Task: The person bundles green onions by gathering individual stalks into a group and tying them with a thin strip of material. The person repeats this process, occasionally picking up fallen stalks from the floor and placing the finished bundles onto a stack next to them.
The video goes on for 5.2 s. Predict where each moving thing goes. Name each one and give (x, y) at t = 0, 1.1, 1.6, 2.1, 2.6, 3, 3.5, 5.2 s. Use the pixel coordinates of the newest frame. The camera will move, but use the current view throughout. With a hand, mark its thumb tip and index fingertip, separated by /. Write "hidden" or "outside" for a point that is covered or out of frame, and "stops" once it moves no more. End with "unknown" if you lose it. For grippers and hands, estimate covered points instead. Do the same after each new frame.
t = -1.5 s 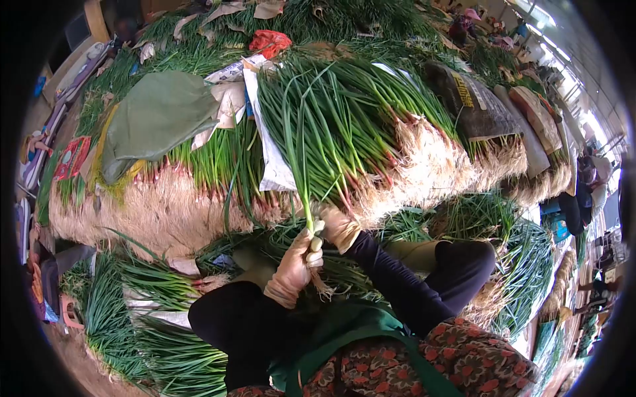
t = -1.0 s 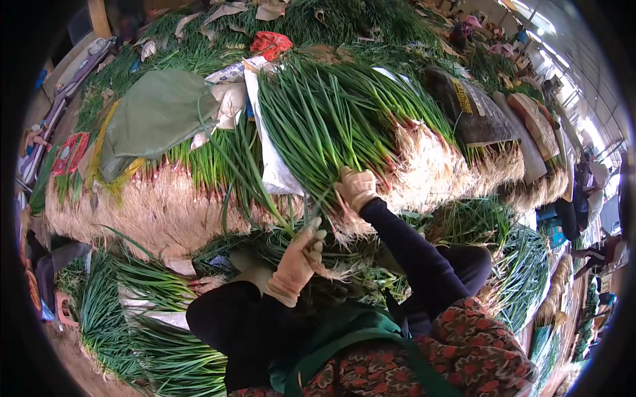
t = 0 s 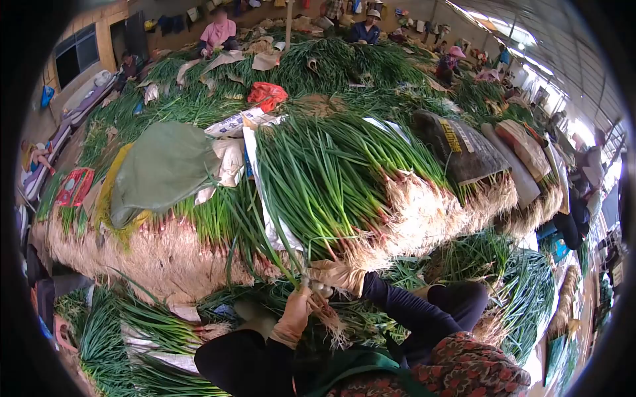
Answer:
left hand: (305, 284)/(319, 287) (305, 286)/(316, 297) (303, 287)/(313, 280) (298, 282)/(313, 285) (308, 281)/(315, 273) (312, 286)/(324, 289) (300, 285)/(310, 282) (310, 288)/(315, 286)
right hand: (306, 274)/(304, 280) (315, 289)/(316, 291) (317, 230)/(327, 224) (313, 280)/(312, 277) (338, 221)/(343, 223) (308, 269)/(308, 269) (326, 219)/(330, 216) (326, 281)/(322, 282)

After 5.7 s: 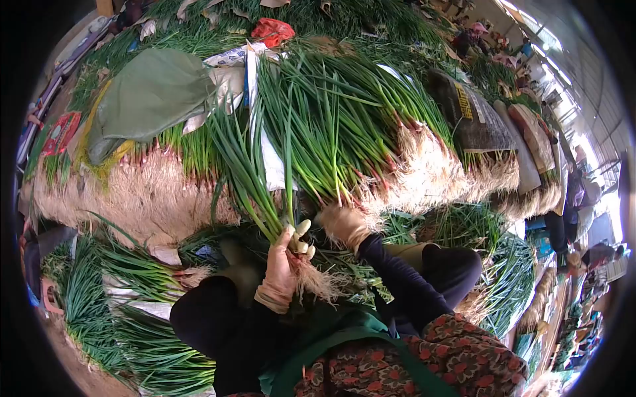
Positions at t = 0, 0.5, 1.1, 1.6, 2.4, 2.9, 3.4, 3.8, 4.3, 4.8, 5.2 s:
bunch of green onions: (263, 197) (271, 194) (268, 195) (271, 193) (277, 202) (271, 201) (265, 199) (271, 202) (278, 204) (291, 200) (273, 200)
single green onion stalk: hidden hidden hidden hidden hidden hidden hidden hidden (315, 184) (532, 213) hidden
left hand: (289, 229)/(295, 229) (306, 231)/(313, 233) (297, 231)/(309, 226) (297, 229)/(302, 225) (307, 236)/(313, 236) (298, 240)/(303, 242) (296, 232)/(303, 234) (300, 234)/(310, 236) (305, 236)/(318, 237) (311, 234)/(319, 227) (298, 234)/(303, 236)
right hand: (324, 220)/(328, 222) (309, 211)/(303, 207) (311, 219)/(313, 212) (324, 254)/(319, 244) (316, 219)/(314, 224) (314, 261)/(320, 259) (297, 208)/(296, 206) (314, 252)/(313, 247) (327, 224)/(322, 220) (515, 239)/(513, 241) (471, 230)/(470, 221)

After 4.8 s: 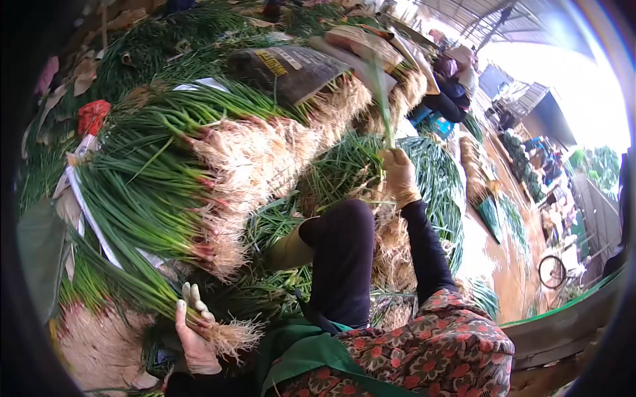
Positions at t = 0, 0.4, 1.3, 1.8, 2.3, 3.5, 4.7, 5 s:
bunch of green onions: (147, 286) (126, 304) (148, 303) (137, 312) (145, 302) (142, 301) (131, 295) (137, 298)
left hand: (181, 301)/(185, 288) (162, 315)/(167, 314) (185, 312)/(191, 312) (166, 322)/(174, 313) (184, 311)/(194, 304) (182, 314)/(186, 309) (177, 314)/(185, 306) (185, 312)/(196, 315)
right hand: (384, 156)/(383, 159) (317, 188)/(310, 180) (179, 291)/(182, 303) (203, 301)/(198, 289) (220, 320)/(210, 309) (189, 294)/(197, 305) (192, 262)/(194, 253) (192, 301)/(186, 298)

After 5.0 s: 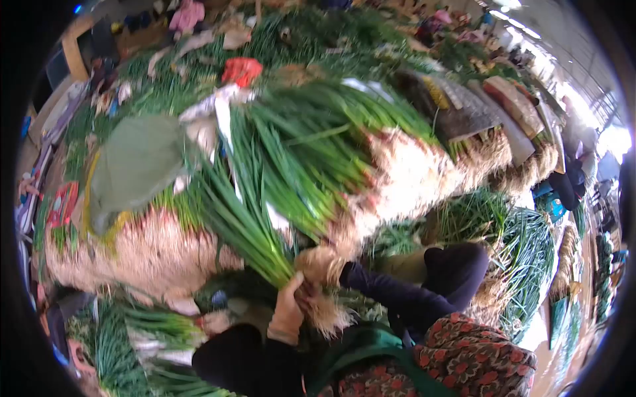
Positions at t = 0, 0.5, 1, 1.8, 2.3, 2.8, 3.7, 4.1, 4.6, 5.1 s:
left hand: (298, 276)/(307, 283) (287, 274)/(297, 267) (289, 272)/(300, 263) (295, 275)/(305, 275) (297, 276)/(307, 275) (296, 278)/(301, 273) (298, 276)/(310, 273) (296, 276)/(306, 277) (298, 276)/(308, 278) (285, 274)/(303, 262)
right hand: (303, 270)/(297, 265) (331, 241)/(325, 223) (319, 244)/(333, 229) (293, 268)/(295, 264) (297, 252)/(304, 245) (323, 286)/(323, 275) (297, 258)/(299, 253) (299, 252)/(297, 253) (299, 247)/(302, 244) (328, 291)/(323, 285)

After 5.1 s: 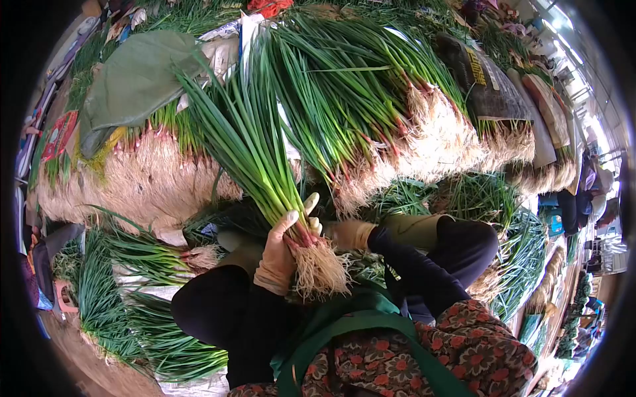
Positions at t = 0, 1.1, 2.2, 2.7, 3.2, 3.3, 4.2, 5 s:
left hand: (293, 213)/(315, 203) (299, 215)/(314, 207) (285, 211)/(306, 218) (272, 215)/(297, 208) (289, 205)/(309, 203) (296, 211)/(312, 211) (281, 209)/(301, 197) (299, 213)/(317, 215)
right hand: (330, 240)/(326, 232) (329, 207)/(334, 208) (323, 183)/(318, 191) (318, 251)/(316, 247) (326, 191)/(335, 190) (324, 226)/(319, 219) (322, 202)/(313, 194) (320, 195)/(317, 192)

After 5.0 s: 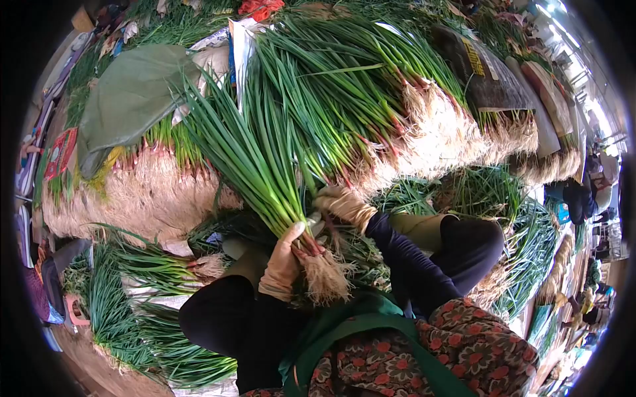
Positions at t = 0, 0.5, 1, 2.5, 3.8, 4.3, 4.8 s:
bunch of green onions: (265, 187) (263, 184) (277, 191) (268, 192) (199, 189) (191, 203) (211, 199)
handful of loose green onions: hidden hidden hidden hidden (307, 129) (281, 117) hidden
left hand: (297, 223)/(315, 224) (293, 220)/(315, 218) (310, 230)/(330, 229) (287, 233)/(308, 234) (243, 233)/(255, 212) (224, 238)/(238, 219) (240, 232)/(259, 212)
right hand: (318, 202)/(316, 199) (317, 197)/(315, 194) (306, 191)/(307, 184) (341, 185)/(335, 194) (325, 192)/(320, 181) (322, 151)/(311, 137) (292, 186)/(303, 181)

